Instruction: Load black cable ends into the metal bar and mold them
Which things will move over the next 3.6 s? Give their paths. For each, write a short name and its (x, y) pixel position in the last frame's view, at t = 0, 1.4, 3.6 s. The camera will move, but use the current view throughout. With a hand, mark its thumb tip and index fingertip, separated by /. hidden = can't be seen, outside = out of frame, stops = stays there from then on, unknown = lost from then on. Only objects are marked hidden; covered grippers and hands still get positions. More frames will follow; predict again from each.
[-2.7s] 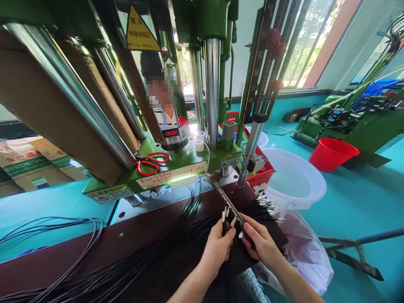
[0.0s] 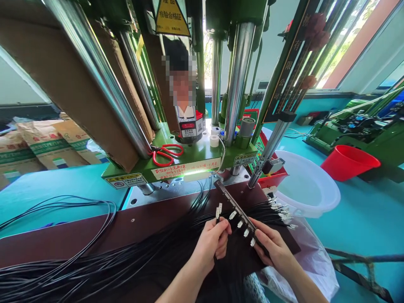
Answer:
bunch of black cables with white connectors: (226, 231) (228, 238) (241, 232)
left hand: (230, 220)/(229, 231) (223, 214)/(221, 233) (199, 233)/(202, 227)
right hand: (256, 229)/(244, 219) (252, 231)/(241, 222) (263, 210)/(251, 204)

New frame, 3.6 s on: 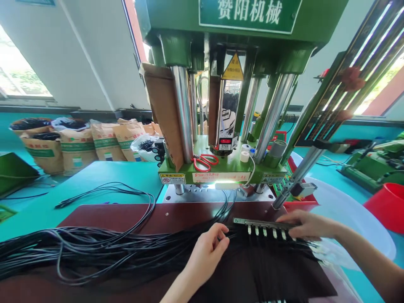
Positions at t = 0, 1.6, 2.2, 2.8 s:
slotted metal bar: (262, 224) (239, 219) stops
bunch of black cables with white connectors: (265, 252) (243, 236) stops
right hand: (290, 234)/(276, 225) (256, 209)/(252, 212) stops

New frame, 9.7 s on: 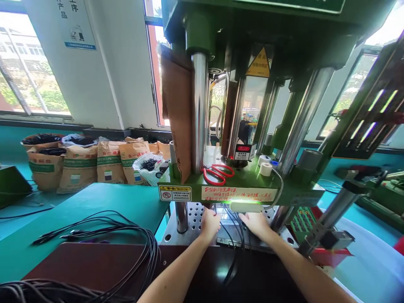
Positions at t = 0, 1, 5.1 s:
bunch of black cables with white connectors: (235, 236) (234, 242) (246, 263)
right hand: (243, 213)/(244, 216) (236, 207)/(236, 206) unknown

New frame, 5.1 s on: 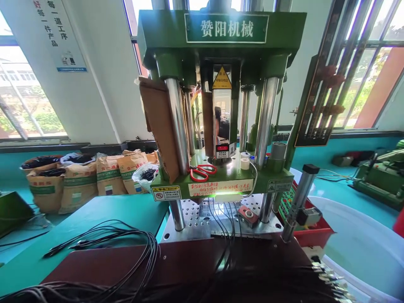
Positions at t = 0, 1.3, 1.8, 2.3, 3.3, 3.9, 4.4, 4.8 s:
bunch of black cables with white connectors: hidden hidden hidden hidden (323, 287) (292, 286) outside outside

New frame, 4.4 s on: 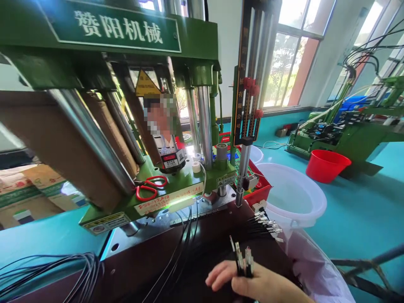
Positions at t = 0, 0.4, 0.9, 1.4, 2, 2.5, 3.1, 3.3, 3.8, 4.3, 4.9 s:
slotted metal bar: hidden hidden hidden (210, 217) (232, 225) (230, 224) (234, 227) (232, 227) (234, 228) (227, 232) (227, 230)
bunch of black cables with white connectors: (244, 268) (247, 257) (235, 255) (219, 241) (233, 250) (233, 251) (228, 248) (227, 248) (217, 247) (218, 250) (216, 252)
right hand: (234, 282)/(216, 289) (227, 225)/(214, 223) (216, 230)/(205, 240) (226, 220)/(221, 220) (243, 234)/(235, 230) (241, 241)/(235, 230) (245, 239)/(238, 230) (243, 243)/(235, 231) (245, 241)/(236, 231) (242, 246)/(232, 237) (244, 246)/(234, 236)

